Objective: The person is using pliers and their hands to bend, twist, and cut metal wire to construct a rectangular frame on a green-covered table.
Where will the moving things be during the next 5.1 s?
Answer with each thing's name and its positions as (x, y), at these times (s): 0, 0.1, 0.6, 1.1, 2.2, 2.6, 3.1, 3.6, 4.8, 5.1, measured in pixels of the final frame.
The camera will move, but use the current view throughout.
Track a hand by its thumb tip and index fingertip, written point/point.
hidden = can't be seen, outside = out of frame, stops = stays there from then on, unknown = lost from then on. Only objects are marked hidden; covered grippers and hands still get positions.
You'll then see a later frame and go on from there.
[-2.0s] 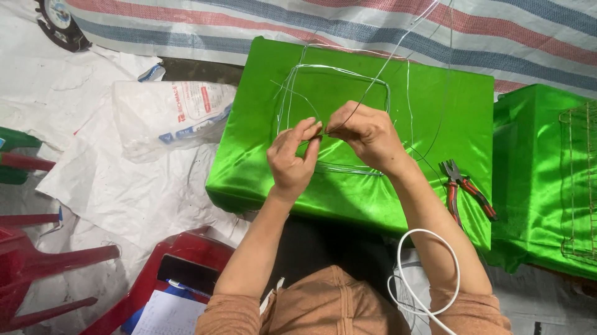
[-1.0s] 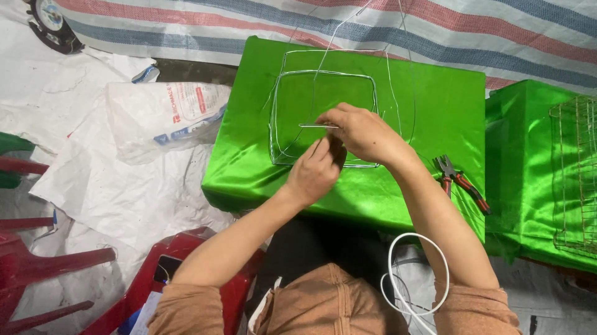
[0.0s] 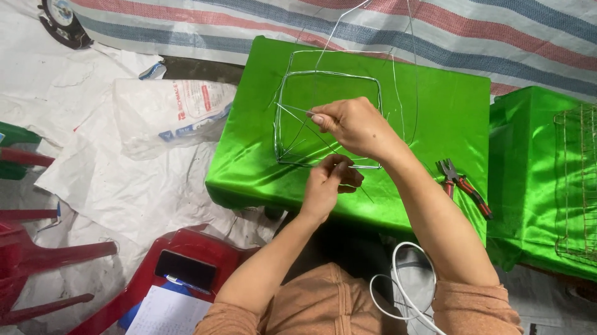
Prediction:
long thin wire strand: (306, 112) (309, 118) (331, 118) (294, 119) (241, 179) (246, 222) (267, 175) (275, 160) (275, 148) (279, 159)
left hand: (346, 164)/(351, 161) (345, 165)/(349, 159) (338, 181)/(337, 169) (269, 97)/(295, 121) (240, 149)/(250, 169) (212, 150)/(229, 144) (218, 130)/(232, 123) (242, 54)/(257, 51) (246, 75)/(257, 77) (246, 85)/(255, 85)
right hand: (313, 115)/(311, 115) (313, 123)/(312, 119) (334, 129)/(327, 130) (298, 130)/(293, 137) (262, 183)/(245, 175) (260, 225)/(253, 220) (274, 183)/(281, 199) (287, 183)/(276, 186) (298, 184)/(285, 182) (299, 198)/(287, 197)

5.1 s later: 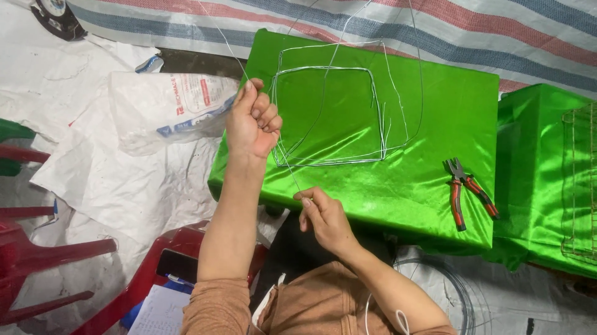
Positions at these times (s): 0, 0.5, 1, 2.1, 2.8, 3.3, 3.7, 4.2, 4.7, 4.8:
long thin wire strand: (285, 160) (277, 165) (269, 139) (288, 121) (291, 129) (298, 141) (277, 178) (250, 225) (261, 230) (262, 228)
left hand: (251, 84)/(260, 83) (251, 82)/(263, 77) (246, 58)/(259, 54) (277, 28)/(280, 15) (283, 70)/(266, 57) (290, 139)/(295, 129) (280, 172)/(279, 174) (247, 202)/(256, 196) (263, 220)/(266, 194) (263, 216)/(267, 191)
right hand: (305, 200)/(293, 199) (293, 206)/(280, 203) (274, 165)/(263, 169) (297, 166)/(295, 149) (303, 162)/(299, 154) (308, 157)/(305, 149) (288, 202)/(288, 207) (263, 236)/(259, 236) (273, 238)/(271, 238) (271, 235)/(269, 235)

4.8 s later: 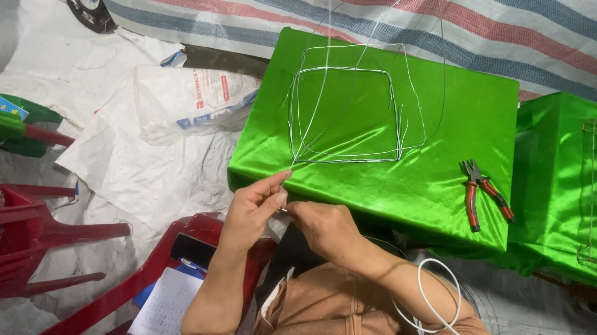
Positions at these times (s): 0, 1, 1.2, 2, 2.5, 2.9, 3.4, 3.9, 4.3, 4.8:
long thin wire strand: (283, 207) (319, 131) (317, 125) (311, 135) (301, 120) (307, 120) (303, 111) (302, 104) (304, 104) (313, 115)
rectangular wire frame: (349, 108) (349, 108) (349, 108) (347, 110) (343, 104) (348, 113) (345, 113) (345, 112) (334, 104) (334, 104)
left hand: (284, 196)/(288, 173) (309, 116)/(319, 102) (325, 126)/(332, 106) (324, 135)/(332, 128) (309, 117)/(312, 122) (317, 125)/(316, 121) (310, 117)/(309, 103) (310, 114)/(307, 98) (307, 105)/(308, 96) (322, 127)/(317, 110)
right hand: (291, 214)/(289, 213) (334, 155)/(332, 145) (334, 148)/(329, 136) (404, 62)/(400, 62) (383, 110)/(394, 83) (417, 169)/(418, 142) (427, 194)/(418, 170) (419, 234)/(399, 207) (355, 149)/(350, 105) (346, 122)/(330, 116)

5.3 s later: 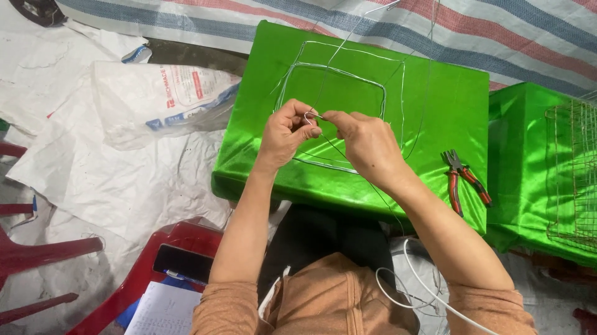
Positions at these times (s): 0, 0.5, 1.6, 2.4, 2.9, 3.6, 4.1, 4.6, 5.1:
long thin wire strand: (309, 115) (313, 111) (341, 135) (292, 117) (189, 36) (306, 102) (309, 113) (318, 114) (312, 108)
left hand: (322, 129)/(317, 114) (326, 124)/(324, 105) (338, 129)/(334, 132) (338, 117)/(341, 114) (319, 91)/(319, 85) (286, 91)/(300, 88) (282, 90)/(297, 96) (299, 99)/(299, 96) (303, 98)/(300, 92)
right hand: (347, 123)/(326, 116) (357, 119)/(333, 111) (379, 142)/(371, 150) (313, 111)/(317, 119) (270, 139)/(271, 120) (320, 118)/(314, 115) (325, 126)/(324, 131) (333, 123)/(330, 123) (440, 182)/(459, 179)

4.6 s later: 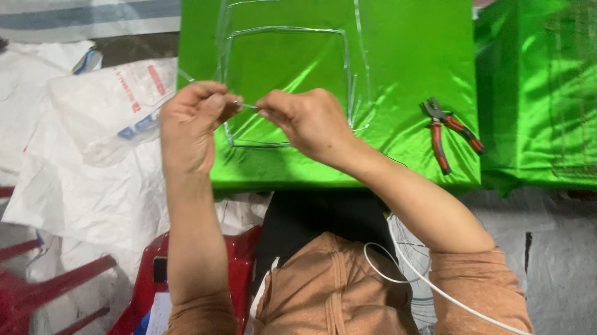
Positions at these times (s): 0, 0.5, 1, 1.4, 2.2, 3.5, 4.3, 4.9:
red and black pliers: (443, 124) (443, 126) (524, 110) (388, 124) (303, 99) (291, 94) stops
long thin wire strand: (244, 105) (235, 100) (232, 98) (236, 99) (233, 103) (222, 106) (224, 107) (222, 111)
right hand: (264, 113)/(260, 113) (424, 137)/(446, 128) (529, 122)/(513, 114) (407, 175)/(383, 149) (359, 126)/(309, 105) (352, 112)/(297, 102) (348, 118)/(307, 96) (331, 100)/(310, 104)

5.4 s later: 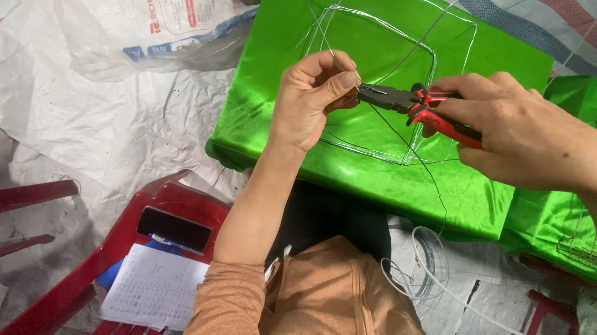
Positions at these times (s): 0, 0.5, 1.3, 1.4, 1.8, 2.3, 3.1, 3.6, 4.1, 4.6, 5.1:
red and black pliers: (421, 104) (424, 106) (417, 110) (417, 110) (415, 111) (415, 111) (408, 109) (559, 154) (488, 145) (518, 153) (518, 153)
long thin wire strand: (358, 88) (359, 90) (355, 91) (355, 90) (356, 90) (357, 91) (354, 90) (356, 90) (344, 88) (340, 87) (338, 86)
left hand: (354, 78)/(350, 69) (355, 82)/(353, 72) (353, 82)/(350, 75) (353, 82)/(349, 74) (351, 83)/(350, 74) (351, 83)/(348, 74) (352, 76)/(350, 66) (347, 71)/(346, 65) (335, 61)/(334, 57) stops
right hand: (467, 146)/(425, 127) (464, 146)/(437, 113) (454, 139)/(425, 126) (447, 139)/(427, 128) (454, 140)/(432, 126) (454, 144)/(434, 130) (459, 146)/(440, 128) (520, 172)/(529, 166) (482, 156)/(496, 148) (442, 162)/(452, 141) (457, 175)/(459, 149)

